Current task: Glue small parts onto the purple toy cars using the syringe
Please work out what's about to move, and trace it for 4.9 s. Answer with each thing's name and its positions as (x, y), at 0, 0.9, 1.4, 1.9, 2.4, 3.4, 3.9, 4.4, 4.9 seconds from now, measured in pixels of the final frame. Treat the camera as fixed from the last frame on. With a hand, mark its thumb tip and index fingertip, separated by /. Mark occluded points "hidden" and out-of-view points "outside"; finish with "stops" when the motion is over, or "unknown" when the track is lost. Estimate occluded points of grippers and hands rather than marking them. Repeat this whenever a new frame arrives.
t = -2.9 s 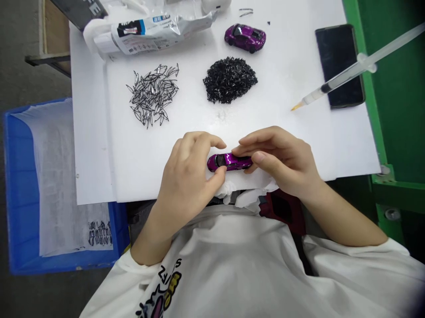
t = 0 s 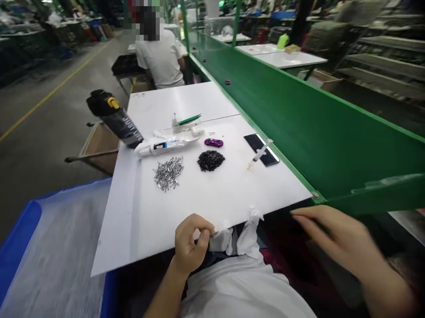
white wiping cloth: (222, 238) (221, 270) (220, 247) (227, 231) (232, 243) (226, 236) (224, 232) (234, 258) (236, 250)
left hand: (207, 231)/(214, 236) (207, 275)/(199, 275) (213, 252)/(213, 244) (198, 229)/(189, 226) (218, 226)/(214, 211) (224, 236)/(240, 224) (231, 242)/(237, 219) (233, 253)/(243, 236) (240, 248)/(237, 257)
right hand: (288, 221)/(280, 218) (261, 264)/(261, 269) (235, 238)/(249, 251) (264, 210)/(265, 208) (270, 262)/(268, 260) (143, 144)/(148, 141) (150, 126)/(150, 127) (253, 272)/(257, 277) (257, 270)/(257, 275)

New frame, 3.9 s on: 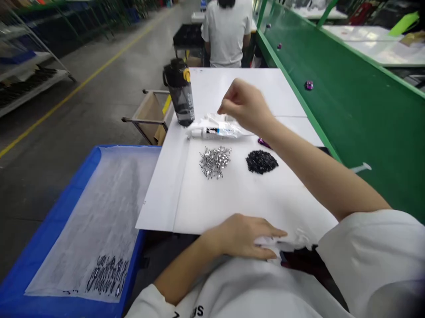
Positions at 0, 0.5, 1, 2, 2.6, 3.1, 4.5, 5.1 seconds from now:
white wiping cloth: (272, 246) (280, 281) (278, 270) (268, 238) (267, 239) (268, 241) (267, 249) (264, 242)
thin white pick stick: hidden hidden (290, 275) (276, 233) (271, 232) (268, 229) hidden (289, 209)
left hand: (278, 258)/(287, 237) (280, 272)/(299, 261) (290, 271)/(279, 276) (263, 227)/(270, 225) (260, 232)/(266, 224) (259, 232)/(266, 226) (264, 234)/(267, 223) (262, 232)/(262, 218)
right hand: (226, 105)/(226, 106) (299, 302)/(303, 310) (305, 303)/(307, 310) (285, 244)/(283, 243) (276, 233)/(276, 235) (273, 232)/(274, 233) (273, 234)/(272, 234) (295, 208)/(297, 210)

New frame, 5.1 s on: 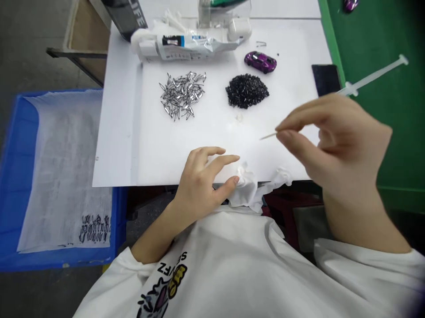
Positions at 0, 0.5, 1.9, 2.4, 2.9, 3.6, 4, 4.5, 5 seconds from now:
purple toy car: (351, 4) (351, 4) (357, 7) (352, 32) (338, 97) (245, 148) (249, 146) (246, 140) (246, 140)
glue syringe: (355, 87) (355, 87) (355, 87) (355, 87) (355, 87) (346, 94) (390, 66) (319, 116) (313, 122)
left hand: (235, 173)/(235, 159) (190, 151)/(187, 166) unknown
right hand: (277, 134)/(279, 136) outside (348, 18)/(368, 5) (348, 36)/(368, 28) (366, 67)/(337, 71) (347, 86)/(332, 81) outside (395, 93)/(326, 138) (403, 99)/(319, 144)

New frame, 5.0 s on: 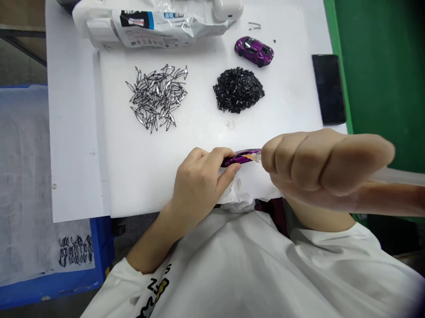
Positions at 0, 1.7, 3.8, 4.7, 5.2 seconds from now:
glue syringe: (335, 168) hidden (351, 76) stops
small black plastic part: hidden hidden hidden (260, 110) (256, 121)

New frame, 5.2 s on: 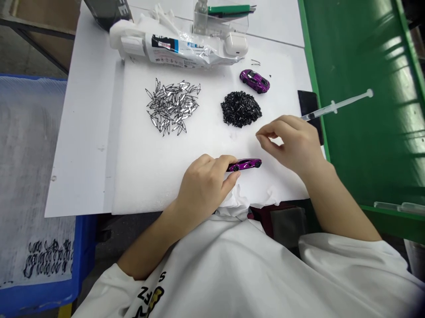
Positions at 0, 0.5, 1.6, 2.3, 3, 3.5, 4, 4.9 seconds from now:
purple toy car: (244, 164) (243, 164) (243, 165) (242, 173) stops
white wiping cloth: (234, 203) (234, 203) (234, 203) (234, 203) (224, 211) (219, 214) (223, 214) (230, 212)
small black plastic part: (257, 135) (242, 167) hidden hidden hidden hidden hidden hidden
small black-edged clear window piece: hidden hidden hidden (198, 89) (198, 92) (220, 118) (240, 230) (273, 224)
left hand: (235, 171)/(234, 163) (236, 171)/(235, 162) (234, 173)/(235, 164) (200, 210)/(200, 208) (207, 220)/(200, 229) (195, 212)/(199, 223) unknown
right hand: (261, 137)/(260, 140) (246, 168)/(245, 169) (265, 151)/(260, 152) (202, 85)/(198, 86) (198, 86)/(196, 87) (227, 115)/(234, 122) (244, 229)/(242, 232) (278, 222)/(279, 227)

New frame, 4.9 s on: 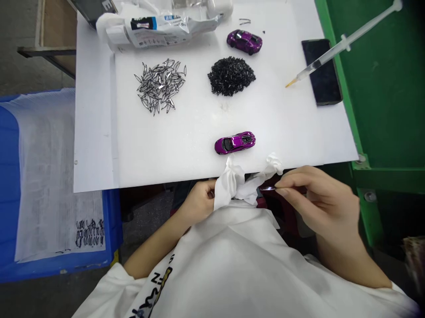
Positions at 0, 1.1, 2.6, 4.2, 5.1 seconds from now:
purple toy car: (234, 142) (233, 139) (235, 142) (230, 141) outside
white wiping cloth: (228, 185) (235, 174) stops
small black-edged clear window piece: (268, 188) (240, 128) hidden hidden hidden
left hand: (231, 198)/(231, 197) (230, 138)/(231, 132) (220, 142)/(224, 141) (217, 149)/(224, 129) unknown
right hand: (274, 187)/(273, 189) (245, 126)/(244, 127) (254, 124)/(244, 130) (237, 144)/(228, 127) unknown

